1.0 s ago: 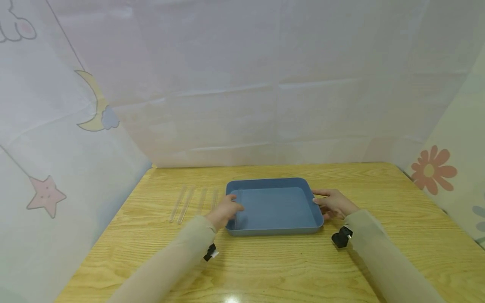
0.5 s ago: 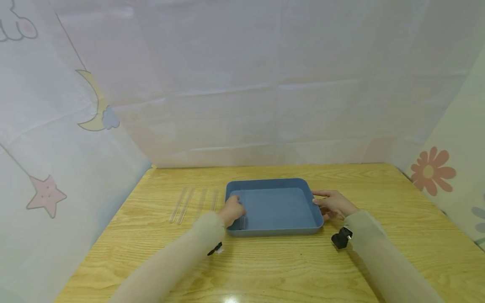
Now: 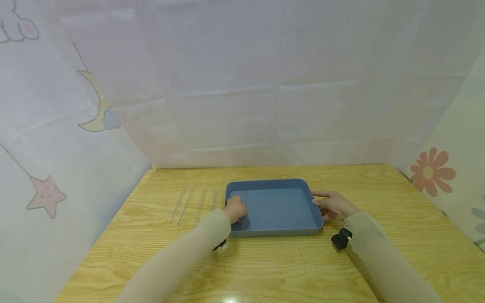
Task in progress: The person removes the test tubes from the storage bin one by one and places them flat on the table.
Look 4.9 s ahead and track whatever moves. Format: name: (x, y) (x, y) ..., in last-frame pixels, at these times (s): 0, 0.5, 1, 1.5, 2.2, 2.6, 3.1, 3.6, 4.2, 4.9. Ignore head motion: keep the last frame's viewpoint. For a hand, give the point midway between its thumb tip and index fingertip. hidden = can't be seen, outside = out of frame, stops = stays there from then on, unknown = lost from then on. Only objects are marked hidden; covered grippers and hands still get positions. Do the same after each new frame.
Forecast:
clear test tube: (242, 209) (243, 209) (244, 207) (237, 204) (225, 205) (220, 205) (210, 205) (201, 207) (192, 206) (182, 207)
left hand: (250, 210) (249, 208) (249, 206) (242, 203) (229, 203) (225, 203) (214, 204) (206, 205) (196, 206) (185, 206)

